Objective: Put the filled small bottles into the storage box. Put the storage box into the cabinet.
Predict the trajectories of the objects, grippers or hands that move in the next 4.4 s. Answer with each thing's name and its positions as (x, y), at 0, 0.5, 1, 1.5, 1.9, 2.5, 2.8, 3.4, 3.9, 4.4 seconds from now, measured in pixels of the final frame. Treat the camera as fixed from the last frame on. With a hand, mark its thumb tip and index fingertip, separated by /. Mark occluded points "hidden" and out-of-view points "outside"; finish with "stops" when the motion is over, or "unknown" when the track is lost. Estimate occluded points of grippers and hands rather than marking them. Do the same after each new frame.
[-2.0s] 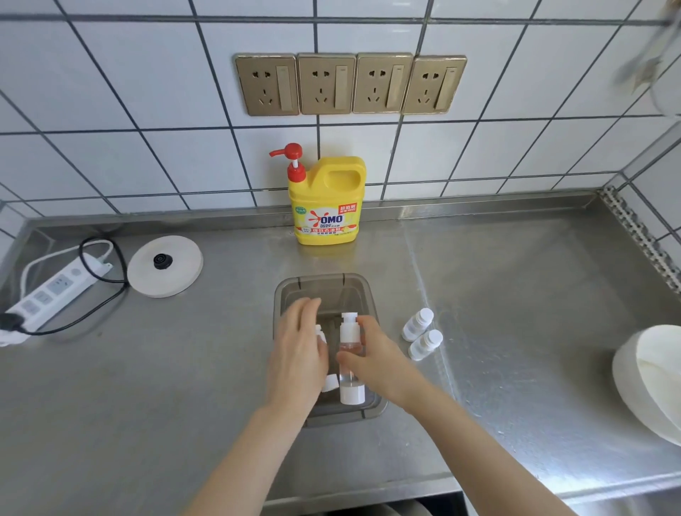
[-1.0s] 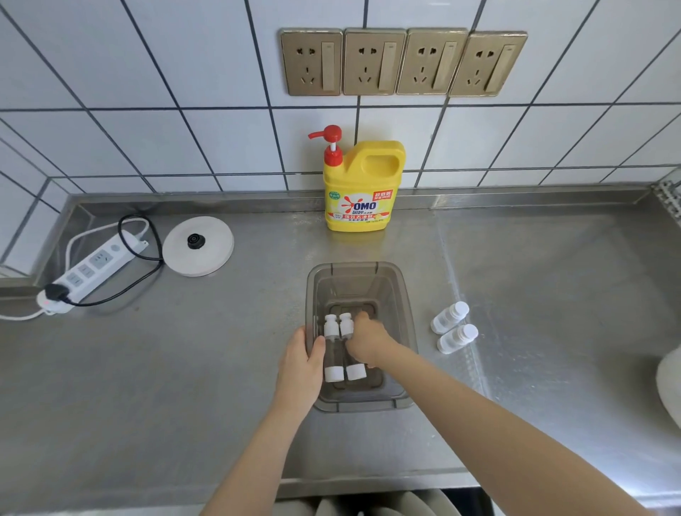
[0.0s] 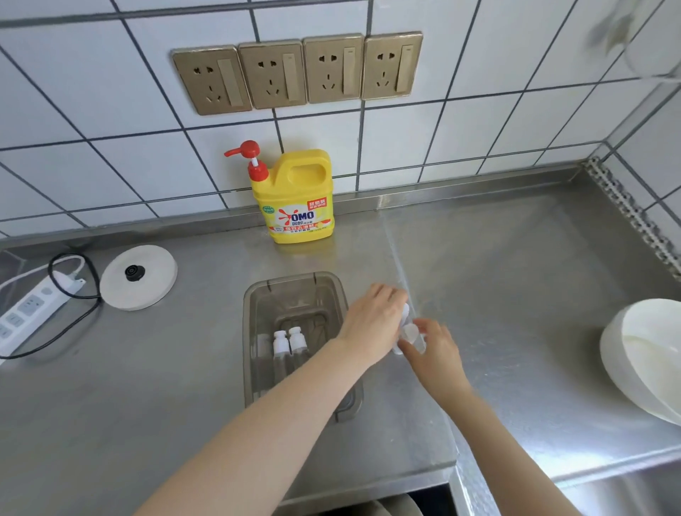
small clear bottle with white ends: (403, 318) (404, 305) (314, 325) (326, 356) (322, 356) (306, 372) stops
small clear bottle with white ends: (411, 338) (431, 331) (409, 332) (383, 357) (387, 372) (293, 375) (288, 374) (221, 449) stops
translucent gray storage box: (301, 346) (301, 346) (301, 346) (301, 346) (301, 346) (301, 346) (301, 346) (305, 351) (302, 354) (288, 389)
left hand: (391, 319)/(399, 299) (402, 305)/(394, 297) (317, 309)/(317, 306) (338, 353)/(315, 315) (332, 351)/(317, 328) (269, 384)/(267, 362) (268, 391)/(273, 369) (282, 419)/(278, 415) (276, 425)/(284, 426) (234, 427)/(205, 402)
right hand: (400, 342)/(413, 324) (442, 317)/(431, 321) (401, 318)/(399, 305) (378, 340)/(378, 325) (380, 354)/(382, 342) (309, 352)/(315, 329) (305, 354)/(319, 328) (295, 302)/(294, 280) (313, 300)/(307, 272) (342, 357)/(352, 354)

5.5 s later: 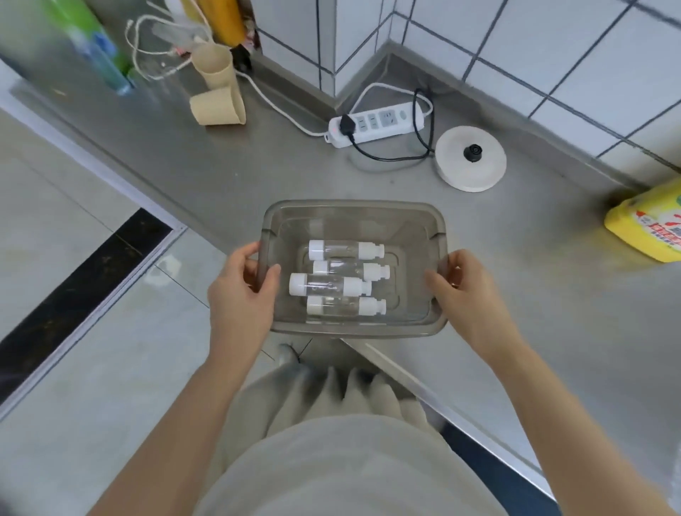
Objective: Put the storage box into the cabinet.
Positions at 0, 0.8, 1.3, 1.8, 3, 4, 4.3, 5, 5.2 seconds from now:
translucent gray storage box: (353, 268) (51, 284) outside outside hidden hidden hidden hidden hidden
left hand: (275, 263)/(265, 240) outside outside outside unknown
right hand: (429, 271)/(438, 279) (140, 228)/(147, 228) outside outside unknown

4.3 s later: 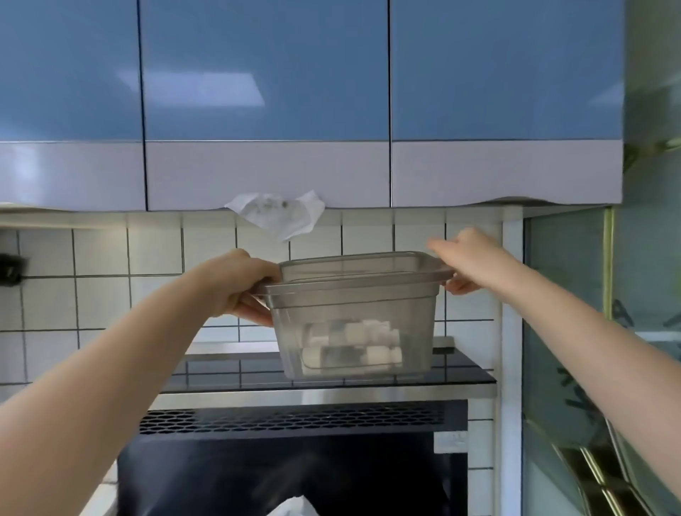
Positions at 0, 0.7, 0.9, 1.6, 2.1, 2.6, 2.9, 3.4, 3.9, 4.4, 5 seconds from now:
translucent gray storage box: (355, 316) (363, 313) (375, 313) (470, 274) (523, 270) (573, 246) (598, 169) (513, 107) (469, 154) (471, 154) (493, 151)
blue cabinet door: (507, 101) (510, 65) (512, 53) outside outside outside stops
left hand: (279, 285)/(275, 293) (294, 280)/(286, 285) (302, 280)/(297, 287) (390, 235)/(390, 245) (442, 232)/(426, 242) (458, 199)/(448, 214) (457, 97)/(473, 151) (493, 110)/(437, 88) (455, 159)/(418, 155) (444, 162)/(416, 165) (621, 198)/(613, 177)
right hand: (433, 245)/(439, 266) (486, 223)/(465, 206) (499, 228)/(469, 207) outside outside outside/(675, 200) outside/(673, 137) (571, 94)/(561, 97) (512, 142)/(505, 145) (532, 142)/(533, 139) outside

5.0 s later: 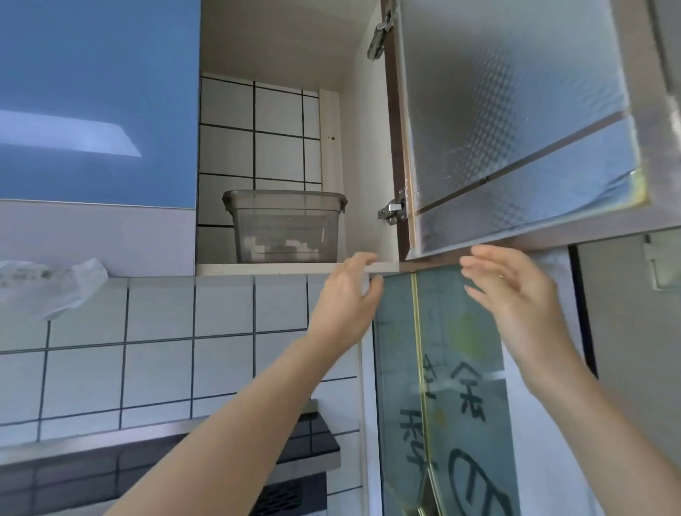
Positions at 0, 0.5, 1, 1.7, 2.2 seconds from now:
blue cabinet door: (532, 128) (510, 124) (431, 124) (329, 145) (328, 151)
left hand: (378, 273)/(377, 254) (490, 287)/(487, 237) (429, 260)/(427, 242) (252, 257)/(190, 214) (227, 274)/(226, 266)
right hand: (471, 268)/(466, 250) (554, 287)/(554, 243) (458, 323)/(432, 243) (340, 280)/(333, 255) (328, 298)/(314, 268)

